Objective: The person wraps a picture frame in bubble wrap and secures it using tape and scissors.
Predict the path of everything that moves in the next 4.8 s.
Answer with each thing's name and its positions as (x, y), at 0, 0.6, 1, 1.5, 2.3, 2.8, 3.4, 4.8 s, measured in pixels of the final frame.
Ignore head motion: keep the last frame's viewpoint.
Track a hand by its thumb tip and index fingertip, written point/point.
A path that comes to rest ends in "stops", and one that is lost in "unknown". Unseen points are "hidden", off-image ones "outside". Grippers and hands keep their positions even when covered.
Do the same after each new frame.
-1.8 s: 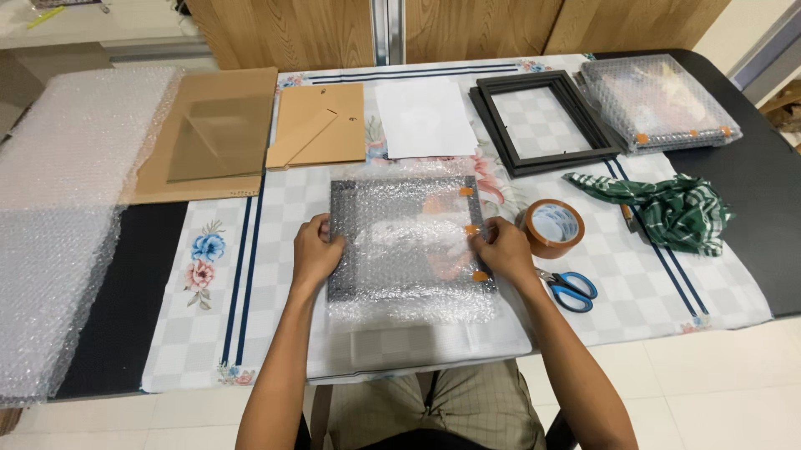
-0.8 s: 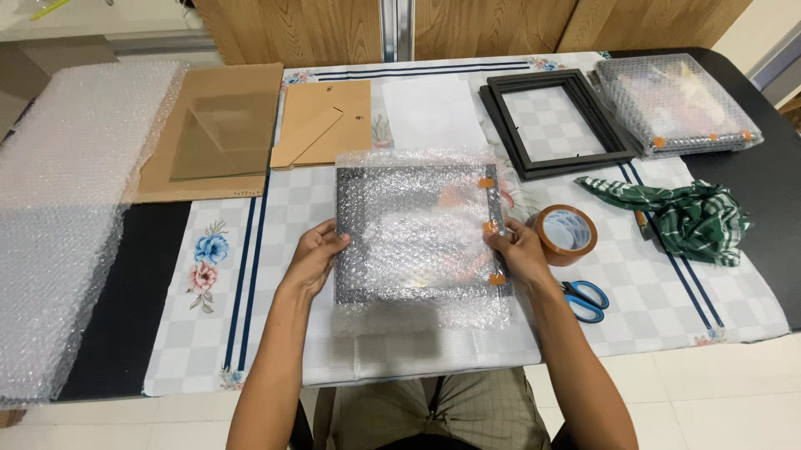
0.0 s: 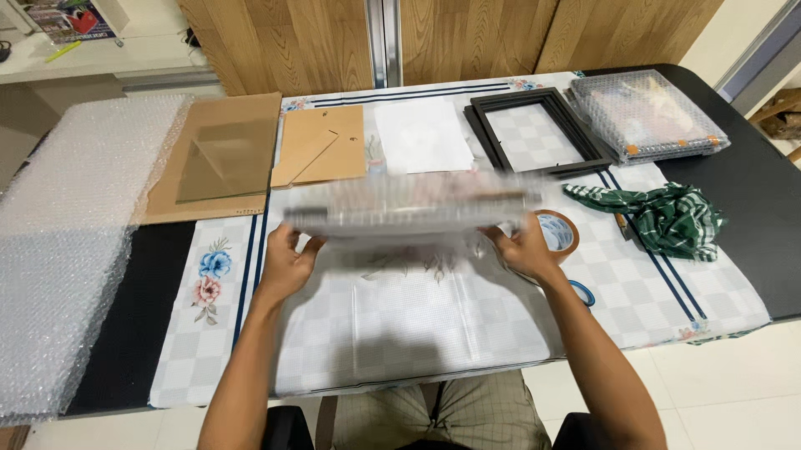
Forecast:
bubble-wrapped picture frame: (411, 210) (399, 246) (403, 199) (401, 242) (398, 251) (413, 206) (398, 250) (398, 255)
left hand: (322, 240)/(321, 223) (330, 248)/(322, 258) (315, 233)/(307, 210) (330, 246)/(327, 225) (329, 247)/(328, 227) (312, 244)/(313, 219) (338, 267)/(335, 264) (399, 297)/(391, 263)
right hand: (482, 227)/(485, 218) (469, 228)/(467, 234) (488, 219)/(495, 200) (464, 235)/(465, 229) (460, 249)/(471, 245) (481, 218)/(487, 203) (455, 244)/(455, 241) (420, 328)/(420, 294)

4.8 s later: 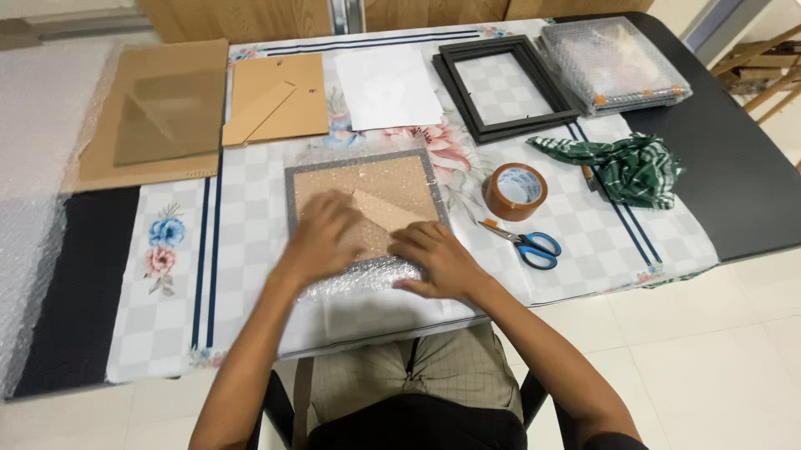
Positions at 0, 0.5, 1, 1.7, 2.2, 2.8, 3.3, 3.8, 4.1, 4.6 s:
left hand: (370, 253)/(360, 220) (372, 282)/(366, 284) (375, 270)/(368, 265) (361, 276)/(360, 277) (376, 282)/(373, 281) (365, 284)/(360, 286) (362, 275)/(362, 276) (371, 264)/(368, 265) (380, 269)/(382, 259) (481, 219)/(479, 213)
right hand: (392, 282)/(391, 249) (392, 294)/(394, 277) (387, 265)/(391, 262) (390, 278)/(398, 275) (389, 279)/(391, 273) (391, 285)/(394, 283) (386, 285)/(390, 279) (381, 264)/(388, 267) (454, 226)/(452, 222) (500, 228)/(500, 221)

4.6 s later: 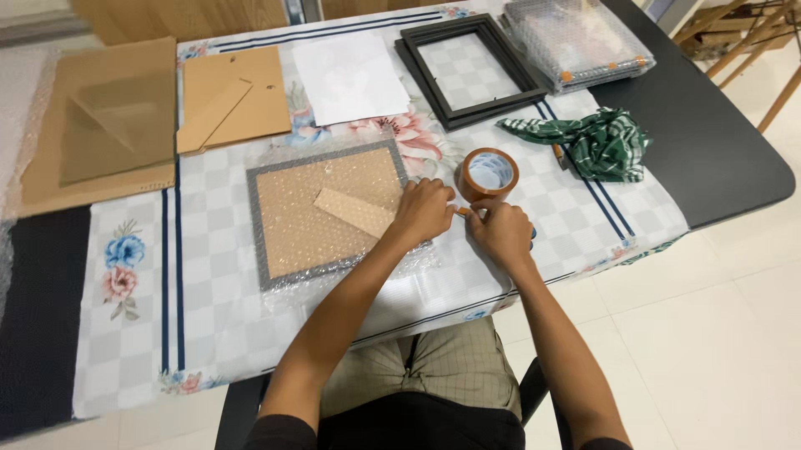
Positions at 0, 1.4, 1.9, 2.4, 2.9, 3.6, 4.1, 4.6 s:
small piece of brown tape: (463, 211) (408, 212) (337, 269) hidden hidden (339, 258) stops
left hand: (454, 209)/(451, 202) (372, 223)/(379, 203) (341, 290)/(343, 279) (351, 285)/(343, 278) (333, 271)/(341, 269) (343, 266)/(343, 266) stops
right hand: (473, 216)/(473, 209) (411, 214)/(406, 201) (357, 293)/(342, 274) (356, 278)/(343, 258) (354, 269)/(342, 240) (360, 262)/(350, 251) (350, 264)/(343, 257) (352, 257)/(344, 251)

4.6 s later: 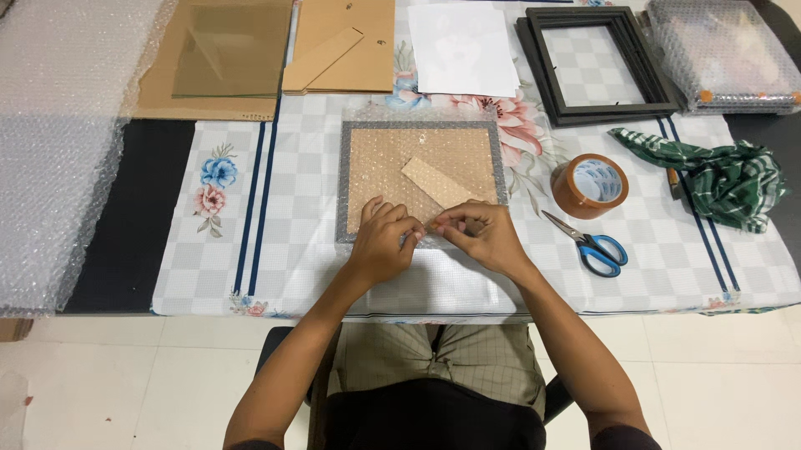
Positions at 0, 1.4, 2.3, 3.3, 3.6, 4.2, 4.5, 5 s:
left hand: (422, 236)/(419, 236) (420, 234)/(414, 235) (420, 235)/(421, 232) (512, 233)/(516, 221) (556, 211)/(565, 183) (586, 223)/(576, 215) (582, 227)/(578, 218) (579, 226)/(573, 216)
right hand: (439, 232)/(433, 223) (426, 242)/(414, 214) (435, 228)/(424, 200) (575, 214)/(579, 193) (584, 208)/(590, 192) (611, 227)/(631, 201) (612, 214)/(619, 199) (614, 191)/(617, 176)

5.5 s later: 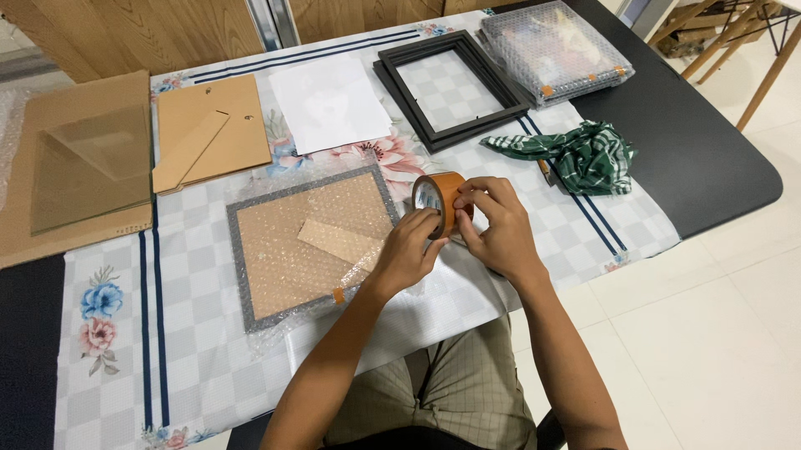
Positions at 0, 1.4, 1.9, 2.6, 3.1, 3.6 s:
roll of brown packing tape: (441, 204) (439, 205) (446, 210) (451, 217) (454, 218) (456, 224)
right hand: (459, 209)/(458, 204) (459, 206)/(459, 208) (468, 205)/(466, 206) (468, 213)/(475, 213) (465, 208)/(467, 209) (467, 206)/(467, 212)

